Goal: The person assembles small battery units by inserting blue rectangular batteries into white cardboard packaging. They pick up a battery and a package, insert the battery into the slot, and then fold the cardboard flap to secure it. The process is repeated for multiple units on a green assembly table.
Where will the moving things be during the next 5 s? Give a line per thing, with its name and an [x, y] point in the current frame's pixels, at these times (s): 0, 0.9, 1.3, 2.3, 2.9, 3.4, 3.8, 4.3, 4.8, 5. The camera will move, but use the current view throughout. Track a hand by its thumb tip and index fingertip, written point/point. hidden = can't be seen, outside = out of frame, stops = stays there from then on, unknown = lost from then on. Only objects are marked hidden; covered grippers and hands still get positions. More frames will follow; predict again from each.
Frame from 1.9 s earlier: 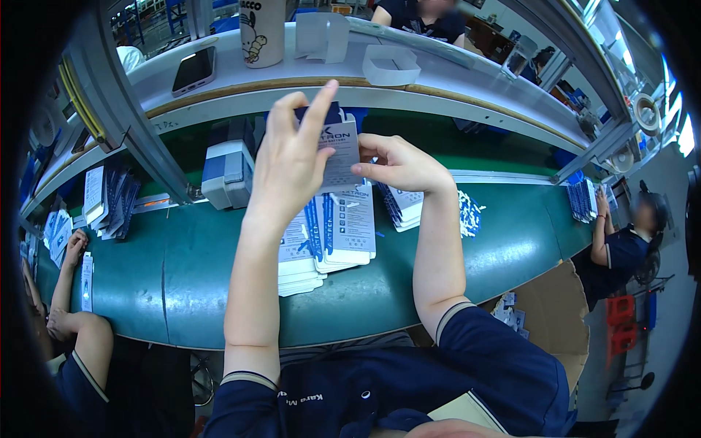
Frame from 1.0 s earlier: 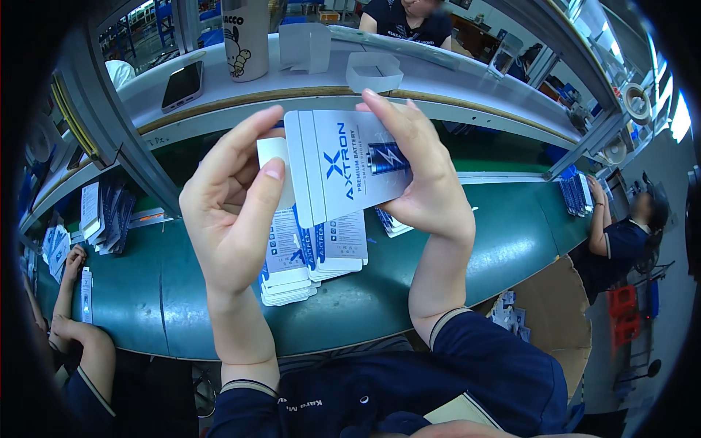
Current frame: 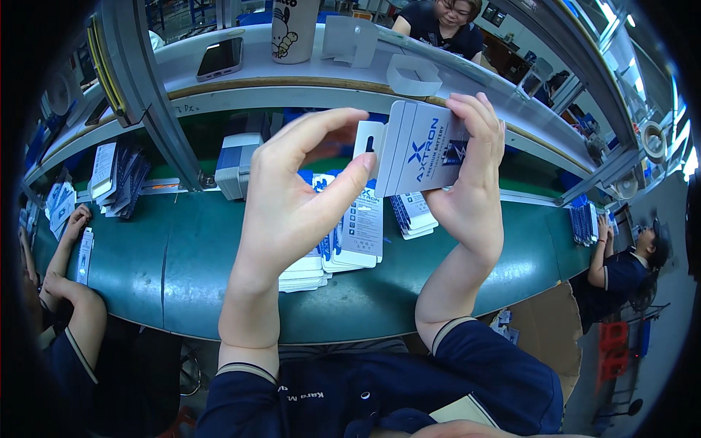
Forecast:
white and blue Axtron battery carton: [429, 148] [414, 171] [417, 173] [417, 168] [418, 168] [418, 169] [424, 157] [426, 163] [425, 166] [420, 170]
left hand: [359, 153]/[362, 120] [362, 182]/[373, 158] [369, 186]/[377, 162] [367, 186]/[372, 162] [369, 188]/[375, 167] [365, 184]/[366, 172] [378, 167]/[377, 148] [369, 172]/[375, 150] [377, 170]/[378, 145] [373, 177]/[374, 150]
right hand: [426, 169]/[448, 102] [436, 177]/[405, 127] [443, 181]/[407, 132] [421, 184]/[404, 127] [416, 188]/[407, 125] [417, 188]/[405, 126] [424, 184]/[421, 109] [427, 188]/[418, 119] [419, 194]/[421, 120] [414, 199]/[415, 123]

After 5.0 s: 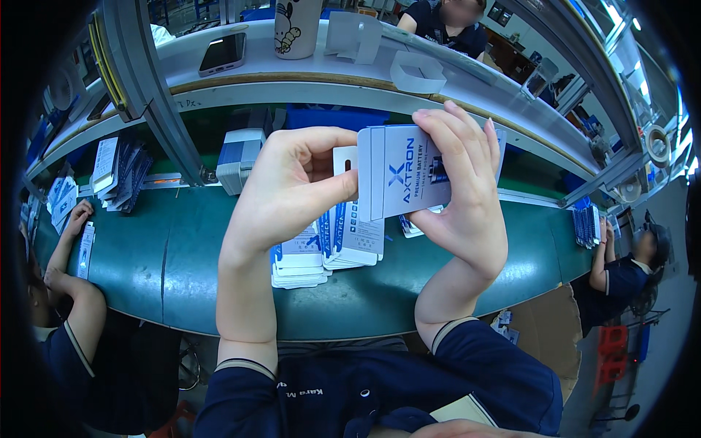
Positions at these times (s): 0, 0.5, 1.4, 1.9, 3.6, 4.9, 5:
white and blue Axtron battery carton: [422, 168] [420, 165] [451, 144] [418, 157] [463, 164] [354, 151] [362, 154]
left hand: [374, 174]/[375, 147] [366, 174]/[373, 148] [307, 117]/[313, 108] unknown
right hand: [415, 197]/[417, 120] [409, 188]/[411, 120] [441, 176]/[459, 108] [417, 186]/[424, 117] [521, 196]/[441, 83] [377, 134]/[425, 85] [388, 130]/[425, 90]

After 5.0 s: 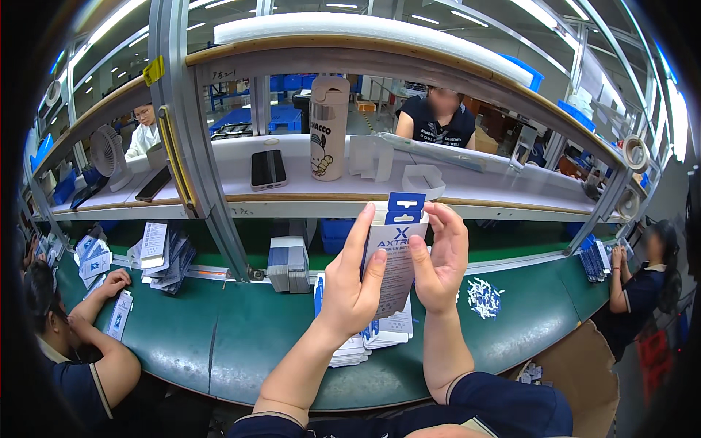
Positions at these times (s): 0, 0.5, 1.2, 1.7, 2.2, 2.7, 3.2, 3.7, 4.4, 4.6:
white and blue Axtron battery carton: [394, 258] [388, 265] [379, 253] [381, 266] [395, 286] [388, 284] [383, 272] [385, 274] [387, 286] [384, 286]
left hand: [379, 252]/[367, 207] [380, 246]/[369, 228] [375, 246]/[368, 245] [378, 248]/[373, 242] [395, 268]/[388, 272] [392, 268]/[386, 269] [379, 262]/[356, 226] [371, 256]/[347, 233] [367, 250]/[366, 252] [357, 248]/[361, 243]
right hand: [409, 239]/[431, 207] [400, 246]/[398, 225] [393, 247]/[391, 234] [387, 253]/[386, 249] [401, 274]/[402, 269] [395, 277]/[395, 274] [399, 265]/[402, 234] [405, 261]/[426, 210] [419, 241]/[429, 233] [416, 240]/[412, 220]

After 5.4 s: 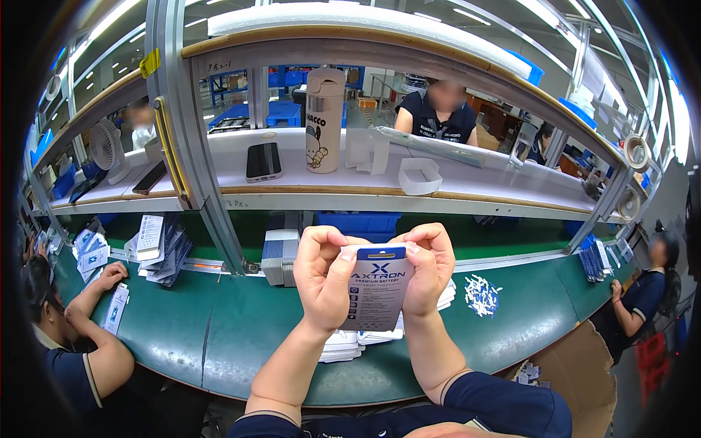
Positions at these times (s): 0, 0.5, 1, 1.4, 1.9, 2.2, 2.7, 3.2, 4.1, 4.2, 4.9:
white and blue Axtron battery carton: [376, 289] [377, 287] [378, 284] [375, 273] [377, 269] [378, 266] [380, 271] [386, 239] [387, 214] [387, 215] [390, 223]
left hand: [348, 250]/[343, 241] [366, 256]/[353, 259] [385, 259]/[368, 249] [378, 249]/[355, 222] [373, 246]/[359, 228] [370, 240]/[362, 225] [374, 243]/[369, 231] [385, 247]/[376, 231] [358, 230]/[361, 233] [358, 231]/[361, 236] [347, 221]/[359, 259]
right hand: [409, 245]/[411, 239] [412, 250]/[413, 248] [412, 244]/[407, 246] [386, 257]/[391, 225] [385, 246]/[392, 224] [390, 236]/[392, 222] [389, 233]/[387, 230] [422, 216]/[421, 194] [416, 214]/[415, 193] [416, 214]/[416, 191] [431, 212]/[402, 206]

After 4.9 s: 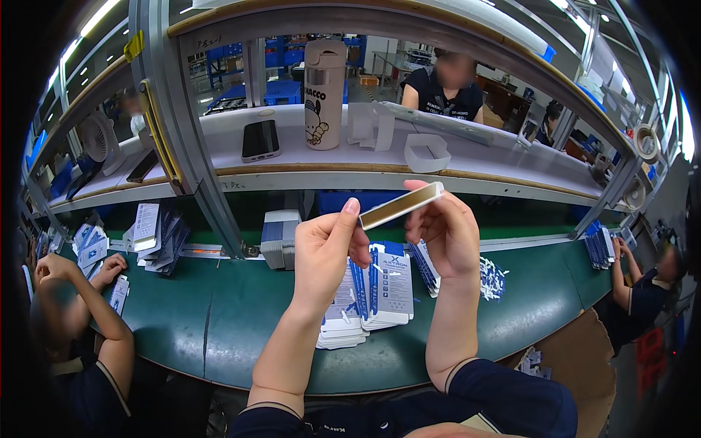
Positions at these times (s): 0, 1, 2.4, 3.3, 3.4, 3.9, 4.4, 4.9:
white and blue Axtron battery carton: [400, 206] [410, 214] [438, 251] [452, 274] stops
white and blue Axtron battery carton: [391, 283] [391, 283] [391, 283] [406, 271] [409, 262] [451, 235] [445, 261] [454, 233]
left hand: [350, 202]/[363, 243] [341, 201]/[360, 233] [399, 297]/[389, 247] [370, 258]/[365, 209] [363, 235]/[361, 191] [359, 210]/[341, 184] [377, 223]/[375, 205] [367, 223]/[373, 200]
right hand: [441, 192]/[409, 185] [423, 206]/[410, 183] [430, 250]/[450, 230] [384, 251]/[389, 214] [386, 246]/[389, 207] [400, 230]/[395, 218] [419, 271]/[402, 225] [419, 233]/[405, 192]

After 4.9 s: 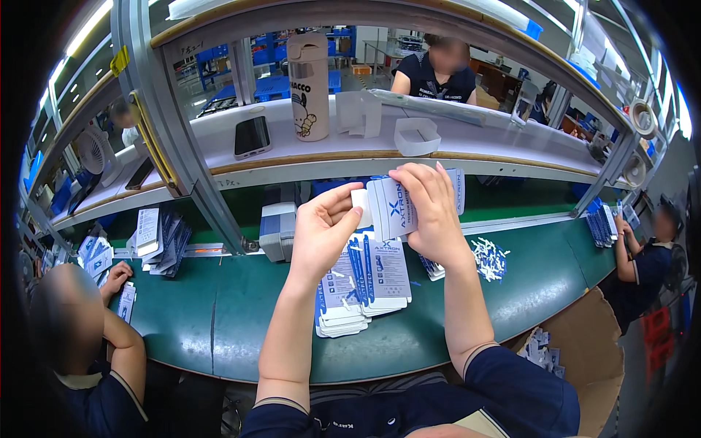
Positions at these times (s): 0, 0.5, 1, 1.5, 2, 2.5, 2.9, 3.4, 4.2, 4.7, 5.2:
white and blue Axtron battery carton: [407, 203] [408, 202] [403, 208] [423, 214] [428, 208] [428, 208] [429, 207] [416, 214] [405, 208] [367, 190] [393, 220]
left hand: [360, 209]/[364, 186] [358, 216]/[360, 205] [357, 217]/[363, 205] [367, 227]/[370, 213] [358, 219]/[361, 214] [363, 228]/[362, 220] [371, 221]/[372, 208] [366, 225]/[370, 221] [379, 216]/[366, 230] [342, 190]/[359, 200] [370, 196]/[378, 213]
right hand: [414, 216]/[395, 175] [409, 212]/[387, 179] [391, 233]/[383, 185] [408, 236]/[393, 197] [403, 225]/[391, 189] [413, 231]/[396, 191] [413, 231]/[399, 187] [408, 240]/[388, 189] [426, 181]/[397, 194] [383, 238]/[386, 259] [403, 186]/[392, 207]

